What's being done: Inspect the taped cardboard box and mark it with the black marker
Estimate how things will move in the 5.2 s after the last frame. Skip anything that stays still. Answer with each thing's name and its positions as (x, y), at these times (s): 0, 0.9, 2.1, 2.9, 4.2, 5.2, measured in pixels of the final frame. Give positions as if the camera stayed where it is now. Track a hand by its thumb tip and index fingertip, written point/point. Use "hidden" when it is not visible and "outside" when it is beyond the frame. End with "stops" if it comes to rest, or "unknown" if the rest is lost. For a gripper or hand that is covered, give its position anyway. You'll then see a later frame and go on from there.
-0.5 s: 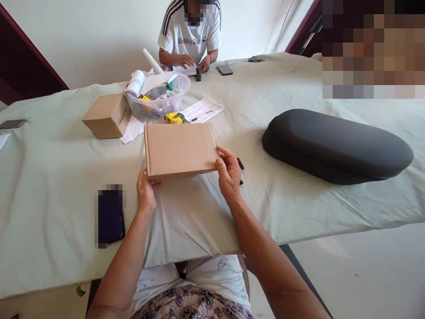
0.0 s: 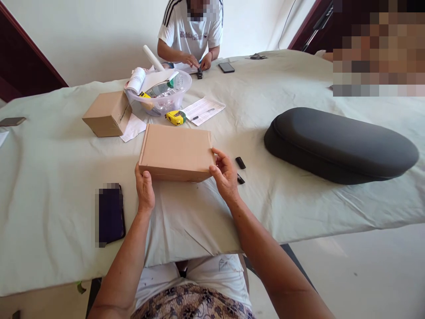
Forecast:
left hand: (144, 171)/(144, 159) (178, 182)/(157, 157) (160, 183)/(152, 158) (158, 177)/(147, 160) (168, 179)/(169, 165) (171, 178)/(170, 166)
right hand: (210, 164)/(210, 150) (185, 183)/(185, 179) (206, 167)/(202, 162) (199, 171)/(203, 150) (198, 181)/(197, 177) (197, 174)/(194, 169)

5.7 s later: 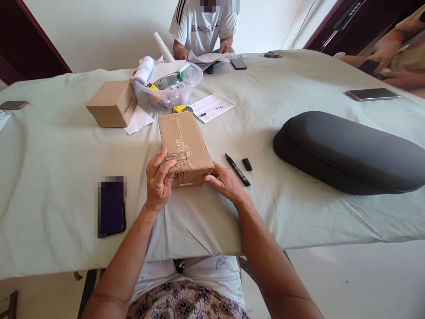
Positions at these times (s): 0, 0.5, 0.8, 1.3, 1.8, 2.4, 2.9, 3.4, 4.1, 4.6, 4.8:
black marker: (238, 170) (236, 166) (236, 168) (230, 165) (223, 169) (243, 160) (241, 164) (238, 164) (240, 165) (225, 209) (204, 213)
left hand: (171, 173)/(174, 162) (172, 179)/(158, 156) unknown
right hand: (202, 175)/(199, 169) (232, 155)/(231, 159) (229, 163)/(231, 161) (228, 167)/(224, 158) (222, 162)/(214, 162) (228, 157)/(231, 153) (225, 156)/(228, 159) (223, 157)/(227, 160) (221, 158)/(226, 159) (210, 193)/(213, 186) (185, 198)/(188, 192)

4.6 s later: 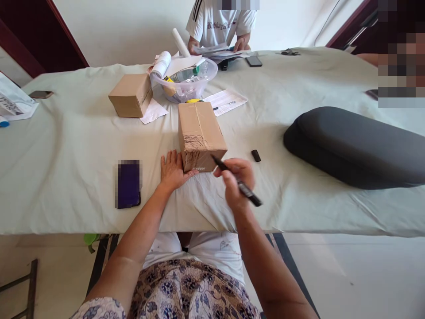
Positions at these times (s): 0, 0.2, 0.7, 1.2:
black marker: (236, 181) (217, 183) (193, 180) (240, 145)
left hand: (197, 169)/(180, 152) (194, 168)/(179, 153) (185, 168)/(179, 154) (195, 171)/(180, 154)
right hand: (224, 168)/(226, 164) (199, 174)/(203, 168) (180, 173)/(181, 168) (236, 148)/(233, 139)

